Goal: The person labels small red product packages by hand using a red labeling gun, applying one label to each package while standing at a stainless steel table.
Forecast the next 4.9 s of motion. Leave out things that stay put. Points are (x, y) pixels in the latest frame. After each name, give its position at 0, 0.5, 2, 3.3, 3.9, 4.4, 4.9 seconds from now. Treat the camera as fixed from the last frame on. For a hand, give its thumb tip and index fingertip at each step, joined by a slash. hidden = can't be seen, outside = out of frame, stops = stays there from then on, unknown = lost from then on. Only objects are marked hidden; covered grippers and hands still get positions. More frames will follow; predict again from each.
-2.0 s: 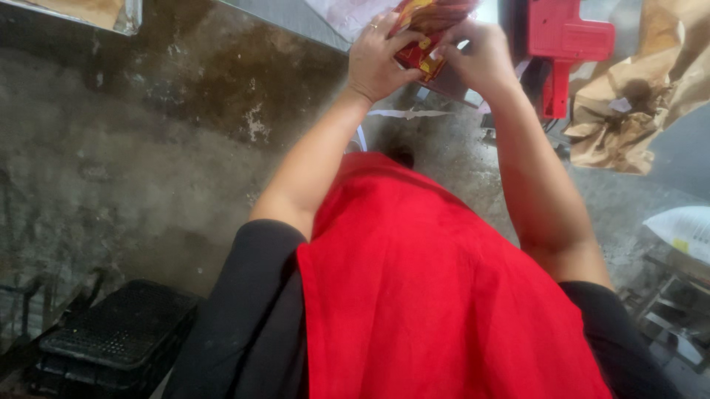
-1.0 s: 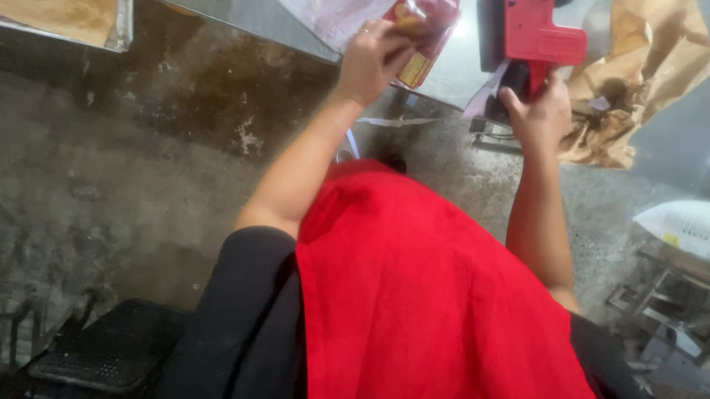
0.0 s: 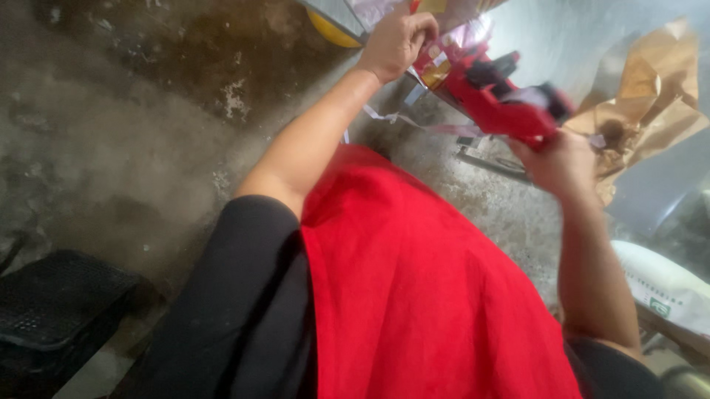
red labeling gun: (499, 98) (548, 101) (534, 110) (517, 108) (518, 114) (481, 97) (549, 111)
stack of red product packages: (449, 31) (457, 38) (459, 38) (461, 41) (460, 41) (463, 31) (464, 38)
left hand: (426, 33)/(431, 33) (430, 69)/(435, 51) (437, 77)/(438, 54) (435, 75)/(441, 55) (426, 59)/(435, 43) (432, 38)/(435, 36) (437, 59)/(438, 49)
right hand: (515, 145)/(528, 139) (499, 152)/(499, 138) (519, 156)/(518, 140) (521, 153)/(527, 134) (507, 165)/(486, 157) (496, 141)/(515, 98) (514, 164)/(503, 147)

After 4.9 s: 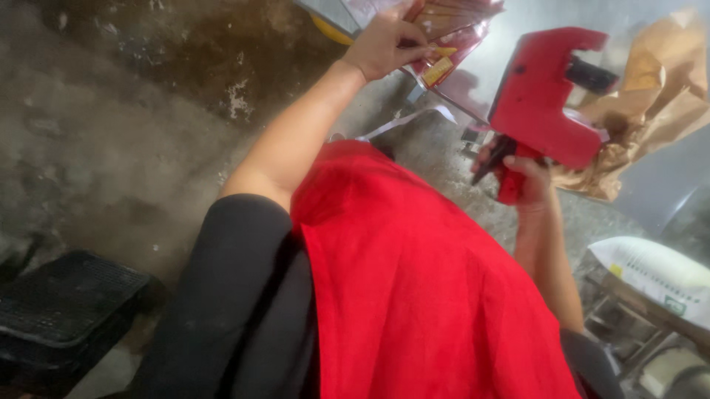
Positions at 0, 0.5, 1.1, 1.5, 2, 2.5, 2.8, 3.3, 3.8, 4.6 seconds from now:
red labeling gun: (540, 109) (519, 105) (534, 98) (514, 108) (511, 102) (515, 96) (545, 99) (502, 89) (532, 98) (512, 117)
stack of red product packages: (453, 35) (447, 35) (451, 32) (448, 35) (448, 37) (447, 27) (447, 38) (438, 40) (450, 35) (453, 35)
left hand: (427, 58)/(427, 48) (421, 21)/outside (423, 68)/(428, 50) (421, 50)/(425, 39) (427, 34)/(430, 15) (422, 70)/(426, 52) (412, 60)/(428, 40) (423, 21)/(427, 9) (422, 62)/(425, 47) (422, 65)/(424, 49)
right hand: (506, 163)/(496, 145) (498, 157)/(485, 136) (513, 154)/(517, 137) (501, 157)/(483, 143) (497, 149)/(482, 132) (514, 146)/(519, 123) (510, 152)/(502, 135) (484, 134)/(485, 123) (508, 149)/(511, 134) (505, 162)/(483, 152)

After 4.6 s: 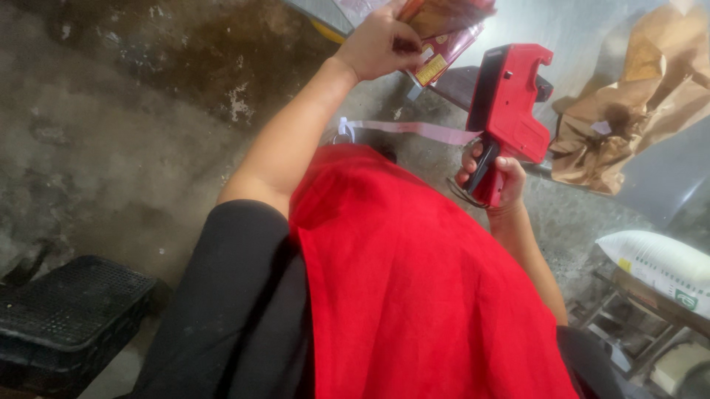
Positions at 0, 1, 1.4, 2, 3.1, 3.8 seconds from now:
red labeling gun: (508, 114) (488, 94) (526, 104) (516, 110) (528, 101) (512, 101)
left hand: (416, 64)/(417, 48) (415, 16)/(412, 4) (422, 72)/(426, 51) (409, 55)/(427, 33) (411, 74)/(423, 47) (431, 36)/(404, 43)
right hand: (503, 160)/(480, 150) (500, 142)/(510, 112) (497, 154)/(494, 139) (504, 156)/(485, 140) (511, 155)/(490, 139) (496, 151)/(477, 139)

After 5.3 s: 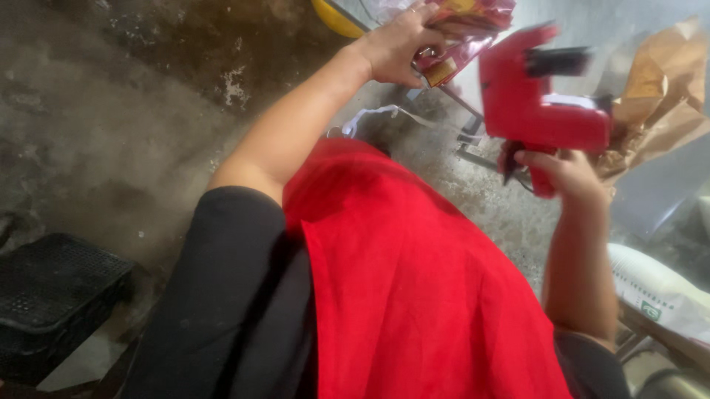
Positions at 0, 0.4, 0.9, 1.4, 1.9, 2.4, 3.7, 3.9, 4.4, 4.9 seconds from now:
red labeling gun: (535, 102) (476, 75) (553, 96) (528, 98) (489, 87) (533, 103) (549, 102) (551, 104) (526, 105) (503, 77)
stack of red product packages: (461, 33) (462, 19) (464, 36) (459, 37) (464, 20) (464, 34) (462, 34) (463, 33) (460, 32) (442, 38)
left hand: (444, 58)/(459, 51) (426, 29)/(435, 15) (426, 77)/(441, 50) (427, 34)/(449, 21) (424, 66)/(442, 39) (429, 70)/(441, 47) (422, 73)/(441, 50) (433, 48)/(436, 40) (451, 17)/(421, 26) (438, 5)/(431, 5)
right hand: (514, 156)/(515, 138) (485, 127)/(501, 94) (522, 151)/(515, 138) (522, 152)/(493, 142) (503, 139)/(521, 101) (527, 154)/(500, 143) (518, 161)/(511, 141) (524, 161)/(509, 159) (530, 153)/(502, 144) (486, 131)/(487, 113)

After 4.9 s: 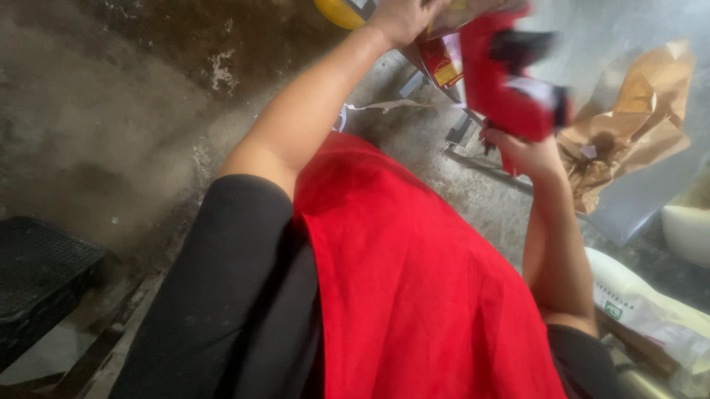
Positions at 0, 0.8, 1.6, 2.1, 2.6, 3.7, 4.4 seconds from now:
red labeling gun: (508, 80) (534, 112) (491, 94) (557, 109) (524, 115) (528, 102) (544, 110)
stack of red product packages: (446, 35) (468, 38) (465, 22) (474, 28) (475, 28) (463, 36) (476, 34)
left hand: (446, 2)/(437, 1) (441, 66)/(442, 47) (437, 9)/(441, 18) (444, 64)/(450, 45) (449, 60)/(449, 46) (445, 9)/(438, 10) (443, 65)/(448, 50)
right hand: (488, 132)/(489, 115) (528, 163)/(503, 151) (504, 144)/(519, 107) (518, 160)/(506, 157) (519, 163)/(497, 149) (514, 157)/(493, 141) (518, 164)/(512, 158)

